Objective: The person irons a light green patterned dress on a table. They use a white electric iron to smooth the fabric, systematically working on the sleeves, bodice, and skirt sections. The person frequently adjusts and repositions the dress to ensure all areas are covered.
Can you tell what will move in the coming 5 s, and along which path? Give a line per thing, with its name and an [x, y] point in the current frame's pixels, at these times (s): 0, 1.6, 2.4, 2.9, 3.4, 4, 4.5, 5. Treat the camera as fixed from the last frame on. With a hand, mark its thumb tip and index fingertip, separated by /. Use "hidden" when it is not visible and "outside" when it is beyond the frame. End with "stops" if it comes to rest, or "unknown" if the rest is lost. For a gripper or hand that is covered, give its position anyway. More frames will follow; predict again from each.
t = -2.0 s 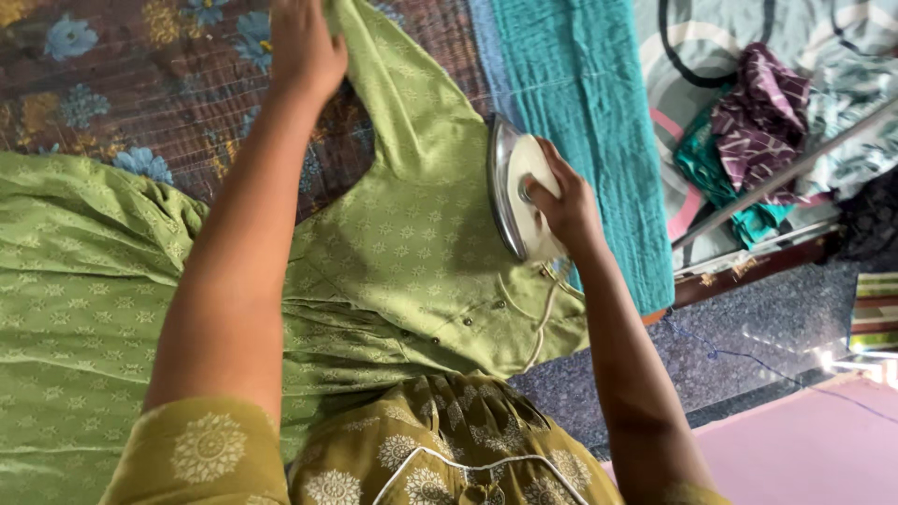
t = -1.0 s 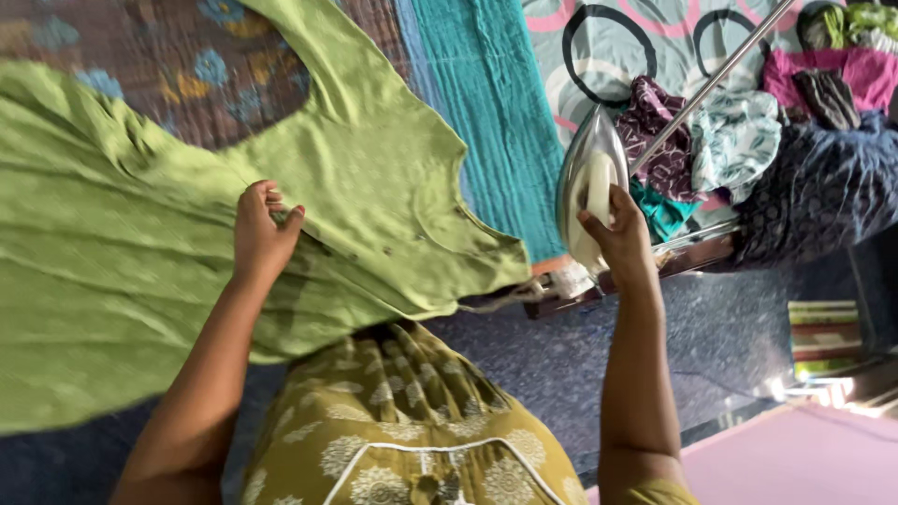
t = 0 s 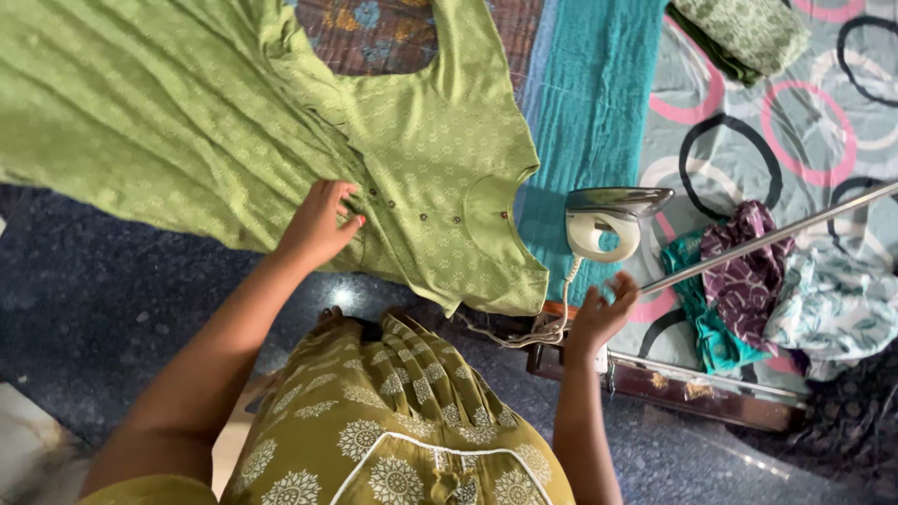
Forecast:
white electric iron: [609, 220] [609, 220] [609, 220] [553, 233] [508, 294] [479, 424] [486, 266] [489, 161]
light green patterned dress: [260, 133] [256, 5] [289, 72] [289, 72] [294, 85] [318, 74] [317, 82] [295, 74]
right hand: [588, 288]/[609, 272] [632, 21]/outside [412, 275]/[411, 264] [513, 249]/[537, 247] [474, 325]/[496, 322] [450, 451]/[464, 453] [474, 261]/[512, 249] [474, 141]/[505, 112]

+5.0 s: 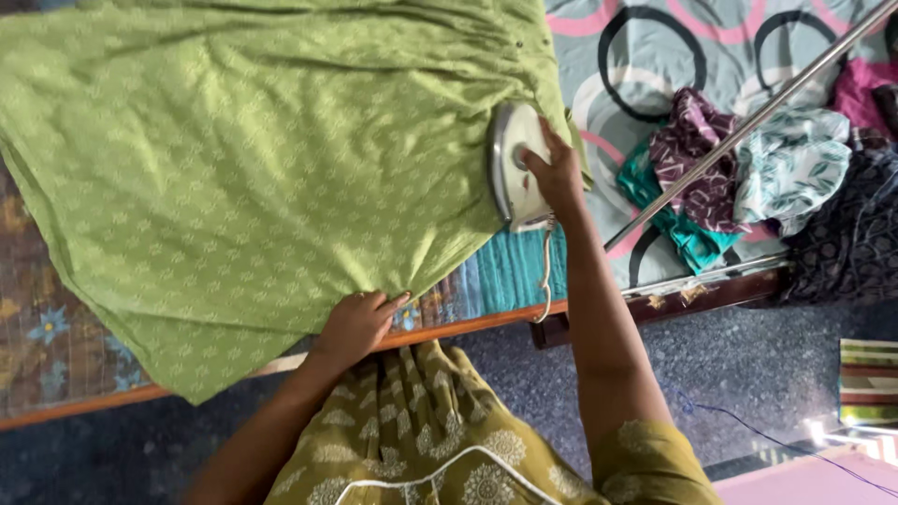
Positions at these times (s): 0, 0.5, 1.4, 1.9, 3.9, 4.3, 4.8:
white electric iron: [522, 166] [371, 254] [430, 222] [393, 229] [234, 341] [190, 307] [281, 174]
light green patterned dress: [295, 154] [289, 157] [290, 173] [330, 178] [351, 157] [337, 162] [324, 155]
left hand: [387, 321]/[404, 294] [375, 338]/[387, 316] [377, 344]/[383, 330] [171, 352]/[135, 363] [182, 384]/[189, 388] [136, 408]/[139, 414] [131, 404]/[124, 402]
right hand: [519, 157]/[536, 119] [362, 261]/[350, 211] [436, 219]/[438, 173] [411, 218]/[426, 174] [292, 318]/[291, 284] [235, 289]/[242, 276] [296, 155]/[299, 106]

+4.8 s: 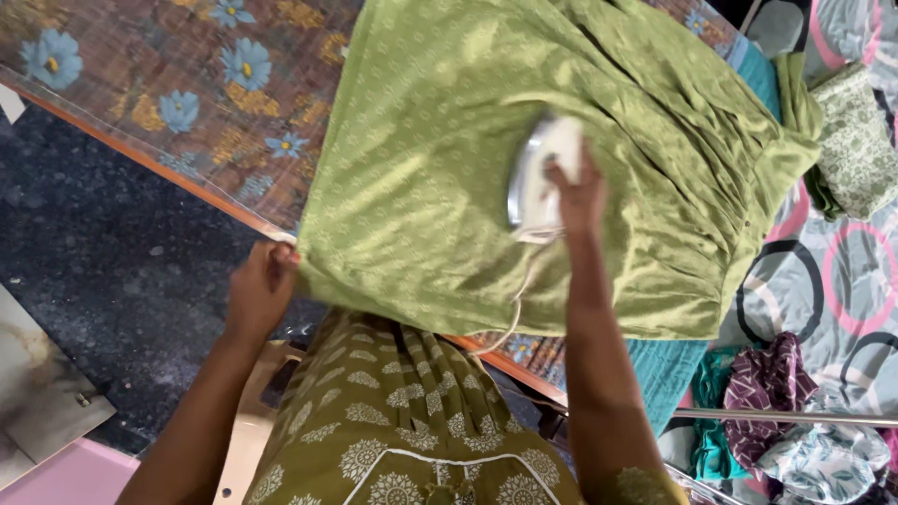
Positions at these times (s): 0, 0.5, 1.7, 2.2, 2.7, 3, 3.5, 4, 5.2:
white electric iron: [544, 178] [394, 171] [423, 202] [514, 213] [510, 222] [397, 215] [618, 241] [540, 230] [622, 226]
light green patterned dress: [547, 175] [554, 141] [585, 144] [560, 163] [551, 166] [532, 164] [530, 150] [551, 131] [552, 135]
left hand: [292, 256]/[284, 250] [343, 59]/[346, 49] [417, 13]/[405, 9] [395, 42]/[366, 12] [361, 149]/[333, 135] [342, 108]/[323, 98] [351, 47]/[333, 40] [335, 173]/[316, 173] [363, 137]/[341, 125]
right hand: [547, 167]/[578, 134] [401, 172]/[408, 130] [438, 221]/[429, 218] [526, 232]/[554, 207] [514, 228]/[545, 203] [387, 232]/[402, 189] [626, 229]/[654, 209] [548, 238]/[564, 196] [638, 240]/[672, 205]

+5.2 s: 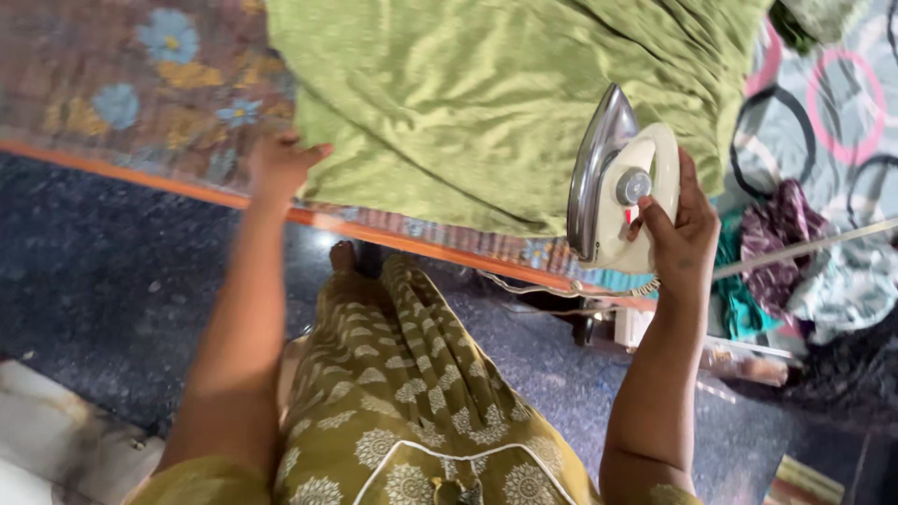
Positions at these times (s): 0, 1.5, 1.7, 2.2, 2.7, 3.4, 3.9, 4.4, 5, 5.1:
white electric iron: [622, 187] [401, 229] [401, 165] [391, 216] [651, 158] [465, 189] [623, 204] [625, 168] [569, 197] [570, 199]
left hand: [328, 150]/[302, 141] [299, 240]/[296, 250] [298, 243]/[298, 250] [282, 238]/[281, 249] [274, 229]/[272, 238] [244, 214]/[243, 223] [272, 223]/[275, 210] [264, 315]/[272, 321] [273, 283]/[267, 280] [259, 221]/[253, 225]
right hand: [642, 199]/[671, 152] [427, 235]/[394, 206] [416, 174]/[395, 133] [393, 221]/[396, 174] [658, 146]/[688, 120] [469, 190]/[481, 158] [636, 187]/[662, 163] [633, 164]/[658, 128] [574, 196]/[597, 154] [576, 198]/[600, 154]

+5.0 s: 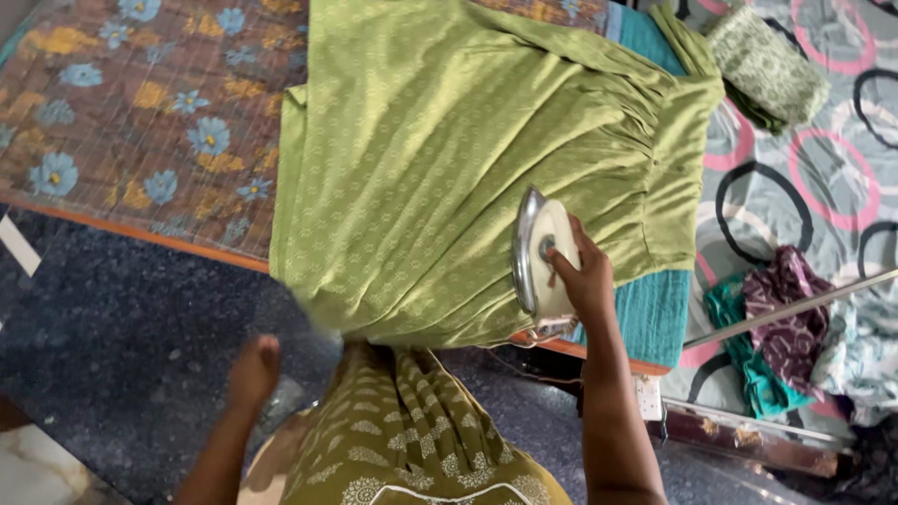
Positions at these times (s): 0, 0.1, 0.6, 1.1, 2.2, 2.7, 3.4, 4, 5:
white electric iron: [546, 255] [546, 258] [482, 227] [473, 230] [514, 271] [525, 274] [513, 255] [461, 222] [417, 146]
light green patterned dress: [484, 168] [484, 168] [499, 147] [485, 154] [489, 189] [494, 178] [477, 150] [476, 157] [469, 139]
left hand: [279, 345]/[275, 343] [267, 287]/[262, 292] [311, 118]/[314, 112] [353, 26]/[344, 31] [413, 202]/[445, 196] [405, 64]/[422, 63] outside [331, 8]/[324, 14] outside
right hand: [549, 254]/[568, 215] [550, 256]/[571, 215] [487, 236]/[513, 198] [475, 238]/[509, 215] [518, 273]/[561, 260] [532, 277]/[572, 268] [516, 263]/[557, 247] [462, 227]/[499, 208] [421, 150]/[434, 124]

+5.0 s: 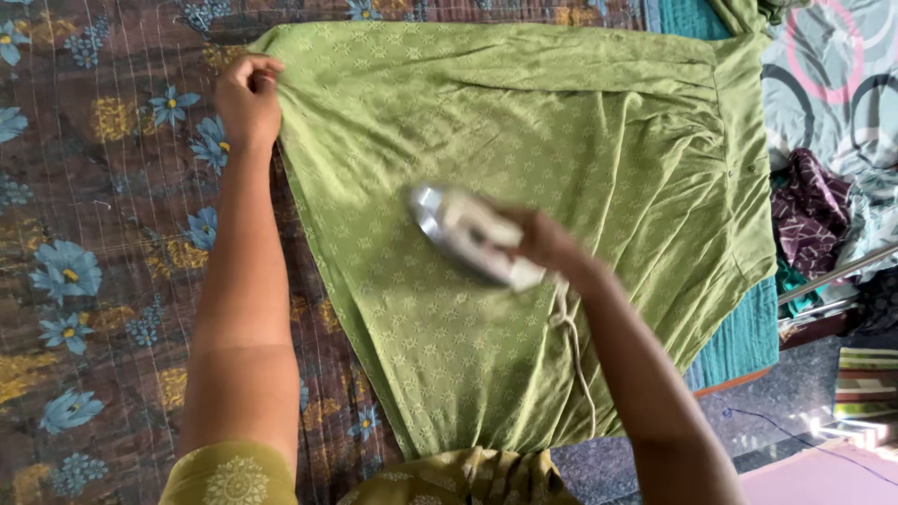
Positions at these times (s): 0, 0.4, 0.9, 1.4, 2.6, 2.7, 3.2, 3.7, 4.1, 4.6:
white electric iron: [476, 236] [453, 242] [455, 132] [368, 165] [554, 401] [580, 408] [643, 397] [680, 395] [667, 397] [671, 387]
light green patterned dress: [533, 210] [532, 216] [523, 205] [532, 208] [534, 317] [534, 317] [538, 308] [572, 327] [519, 334] [571, 345]
left hand: [268, 69]/[276, 66] [290, 66]/[279, 42] [253, 51]/[242, 36] [239, 35]/[230, 28] [377, 373]/[281, 368] [382, 404]/[285, 398] [393, 473]/[352, 463] [335, 499]/[317, 490] outside [293, 358]/[264, 336]
right hand: [486, 244]/[482, 201] [469, 251]/[462, 215] [460, 125]/[475, 79] [381, 173]/[355, 118] [559, 425]/[581, 359] [585, 430]/[605, 367] [657, 408]/[684, 359] [701, 406]/[722, 351] [686, 406]/[706, 351] [686, 404]/[709, 349]

